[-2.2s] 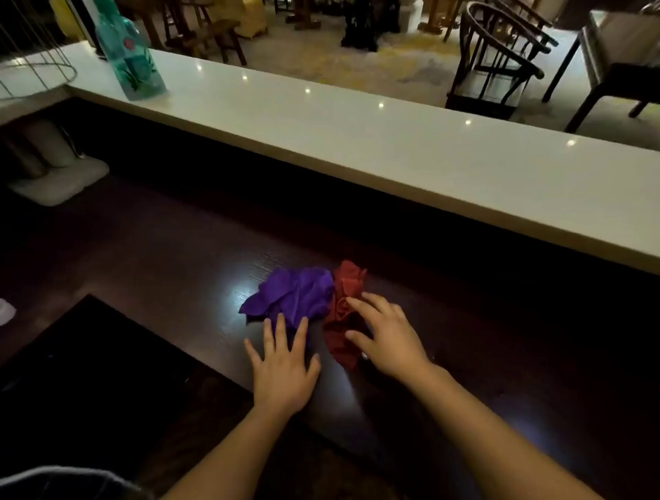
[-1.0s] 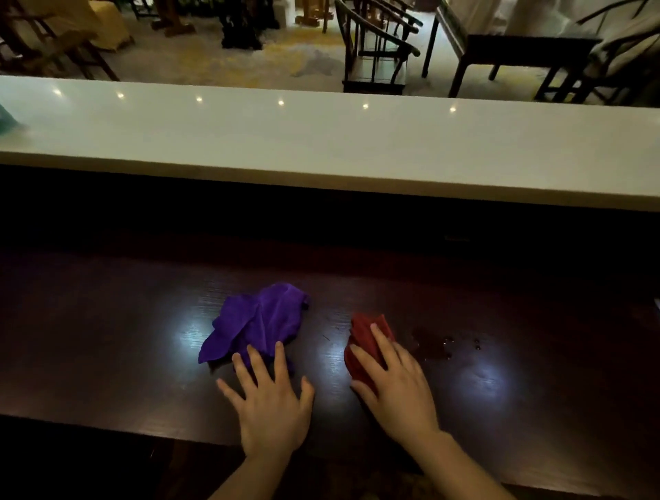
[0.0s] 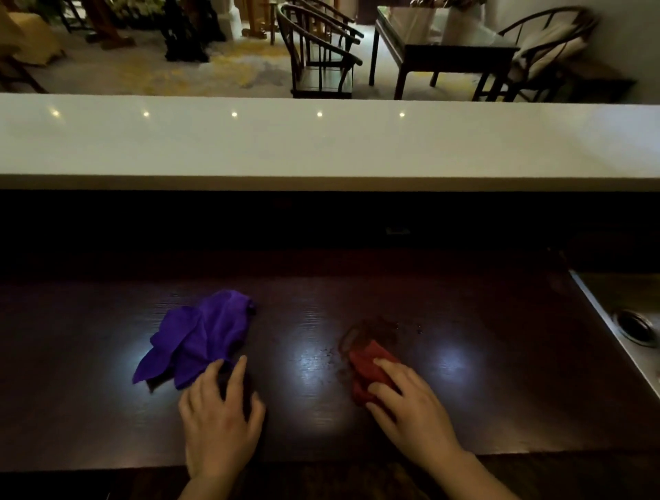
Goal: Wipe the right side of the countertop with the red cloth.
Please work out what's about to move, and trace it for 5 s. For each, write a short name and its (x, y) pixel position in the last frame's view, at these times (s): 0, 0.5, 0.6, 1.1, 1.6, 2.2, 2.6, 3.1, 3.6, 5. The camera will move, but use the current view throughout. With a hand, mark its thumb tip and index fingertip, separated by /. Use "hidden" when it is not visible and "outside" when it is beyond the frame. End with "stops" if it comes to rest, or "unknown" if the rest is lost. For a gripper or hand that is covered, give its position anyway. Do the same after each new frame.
red cloth: (371, 367) (418, 353) (426, 339) (404, 322) (373, 310) (344, 301) (350, 302) (366, 344) (367, 284) (453, 344)
left hand: (253, 398)/(238, 363) (303, 373)/(289, 337) (303, 372)/(288, 338) (301, 373)/(288, 341) (298, 374)/(287, 346) (295, 376)/(288, 347) (294, 376)/(287, 346) (294, 376)/(287, 347) (293, 379)/(287, 349) (351, 359)/(327, 328)
right hand: (370, 405)/(373, 394) (418, 379)/(414, 358) (421, 344)/(428, 312) (395, 325)/(399, 297) (364, 316)/(366, 289) (330, 325)/(333, 298) (343, 321)/(345, 293) (368, 336)/(366, 306) (334, 298)/(342, 275) (435, 359)/(432, 332)

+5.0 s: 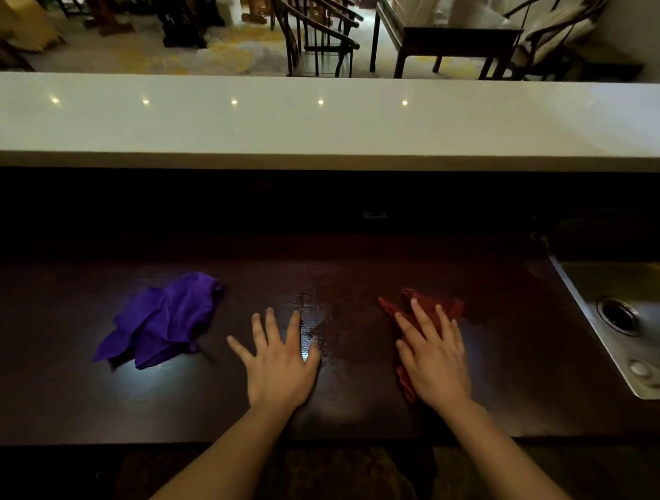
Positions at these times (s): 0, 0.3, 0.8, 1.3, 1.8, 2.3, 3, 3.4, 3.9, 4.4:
red cloth: (420, 328) (428, 342) (456, 348) (472, 347) (416, 358) (443, 303) (420, 343) (447, 346) (400, 325) (377, 294)
right hand: (400, 343)/(400, 316) (417, 382)/(407, 348) (450, 367)/(446, 342) (467, 357)/(466, 334) (426, 367)/(417, 340) (436, 305)/(442, 288) (410, 376)/(404, 348) (446, 370)/(439, 348) (394, 352)/(391, 329) (366, 310)/(365, 291)

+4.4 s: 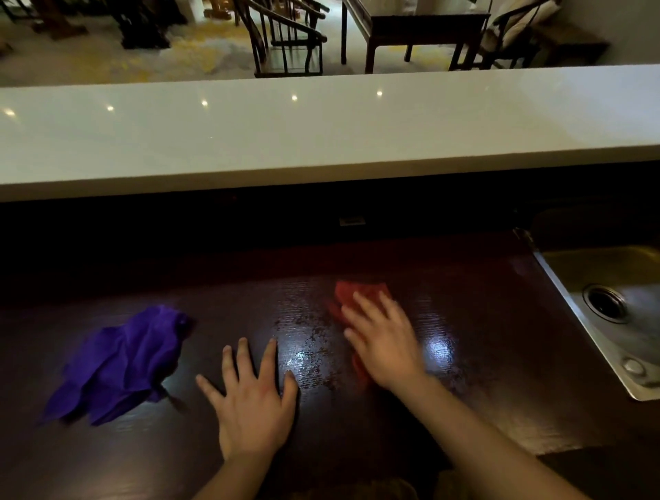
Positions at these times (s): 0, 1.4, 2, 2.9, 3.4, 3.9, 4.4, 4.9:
red cloth: (359, 311) (305, 305) (355, 313) (273, 354) (402, 332) (452, 331) (448, 302) (312, 349)
left hand: (288, 373)/(271, 343) (283, 373)/(268, 348) (246, 393)/(229, 352) (232, 402)/(225, 366) stops
right hand: (348, 331)/(346, 309) (311, 314)/(303, 297) (345, 325)/(346, 305) (285, 368)/(275, 348) (405, 349)/(403, 329) (457, 346)/(464, 320) (450, 314)/(455, 293) (331, 371)/(317, 341)

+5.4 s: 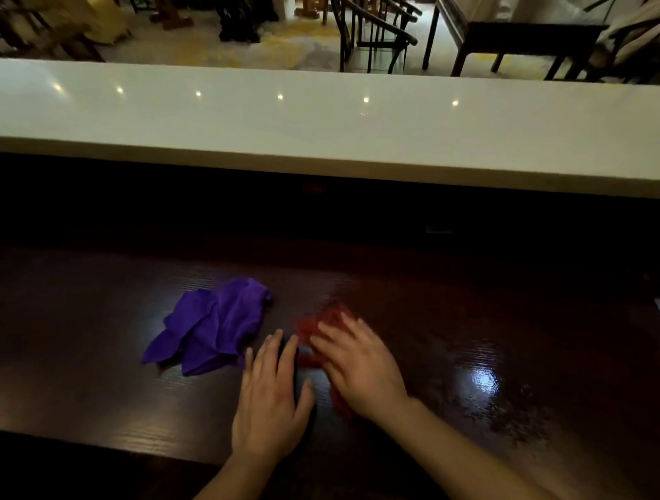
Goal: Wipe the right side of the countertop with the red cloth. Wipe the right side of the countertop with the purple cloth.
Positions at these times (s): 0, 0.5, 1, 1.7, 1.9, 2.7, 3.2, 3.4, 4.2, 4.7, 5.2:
red cloth: (326, 338) (329, 289) (297, 273) stops
purple cloth: (209, 326) (209, 326) (209, 326) (323, 288) (318, 362) (353, 372) (338, 379) (315, 340) (491, 399) (570, 406) (559, 409)
left hand: (307, 381)/(293, 340) (305, 382)/(297, 356) (305, 388)/(297, 357) (298, 382)/(295, 364) (292, 382)/(293, 360) (295, 383)/(293, 355) (290, 371)/(285, 343) (281, 368)/(276, 343) (333, 384)/(315, 349) (340, 386)/(323, 351) (351, 400)/(348, 362)
right hand: (325, 364)/(313, 337) (327, 295)/(322, 274) (233, 290)/(224, 261) (337, 296)/(332, 279) (323, 401)/(316, 355) (343, 403)/(338, 362) (306, 426)/(296, 379) (277, 361)/(273, 328) (461, 412)/(473, 378) (552, 415)/(572, 399) (550, 426)/(565, 403)

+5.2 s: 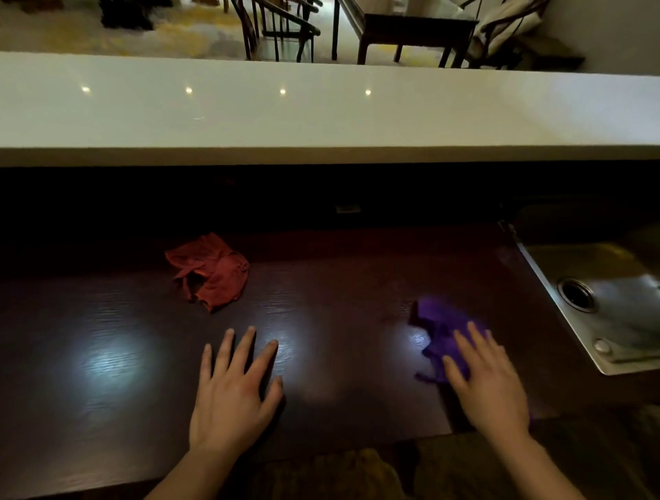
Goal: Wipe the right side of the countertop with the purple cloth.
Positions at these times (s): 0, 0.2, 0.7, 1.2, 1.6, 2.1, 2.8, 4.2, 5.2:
purple cloth: (454, 345) (441, 351) (483, 304) (449, 279) (425, 306) (398, 342) (403, 292) (376, 280) (313, 333)
left hand: (277, 381)/(272, 346) (277, 381)/(271, 347) (275, 380)/(268, 348) (274, 379)/(271, 349) (274, 381)/(272, 350) (275, 383)/(272, 349) (273, 382)/(271, 348) (271, 380)/(272, 348) (267, 378)/(260, 340)
right hand: (447, 360)/(458, 339) (418, 362)/(429, 339) (463, 303)/(477, 288) (427, 277)/(444, 259) (411, 313)/(413, 289) (386, 365)/(382, 330) (389, 298)/(395, 275) (361, 294)/(362, 268) (300, 365)/(298, 326)

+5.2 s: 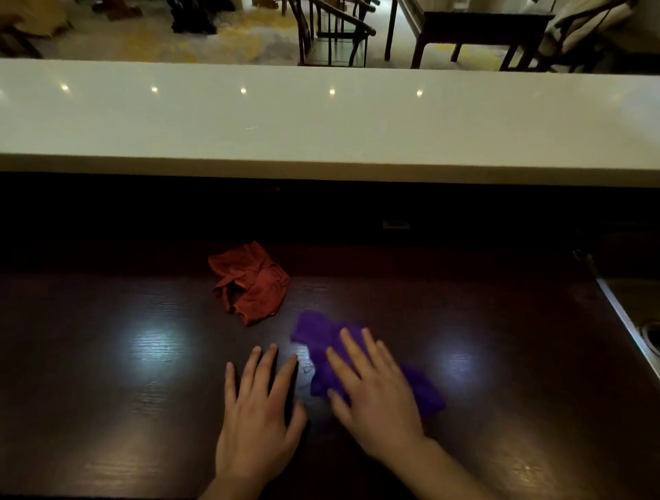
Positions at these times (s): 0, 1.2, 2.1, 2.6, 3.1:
purple cloth: (351, 361) (379, 355) (248, 393) (270, 387) (206, 334)
left hand: (299, 406)/(294, 362) (209, 419)/(206, 384) (199, 421)/(196, 393) (198, 420)/(190, 385) (201, 420)/(190, 386)
right hand: (334, 395)/(334, 350) (368, 377)/(374, 343) (225, 441)/(225, 393) (250, 426)/(254, 380) (190, 355)/(194, 322)

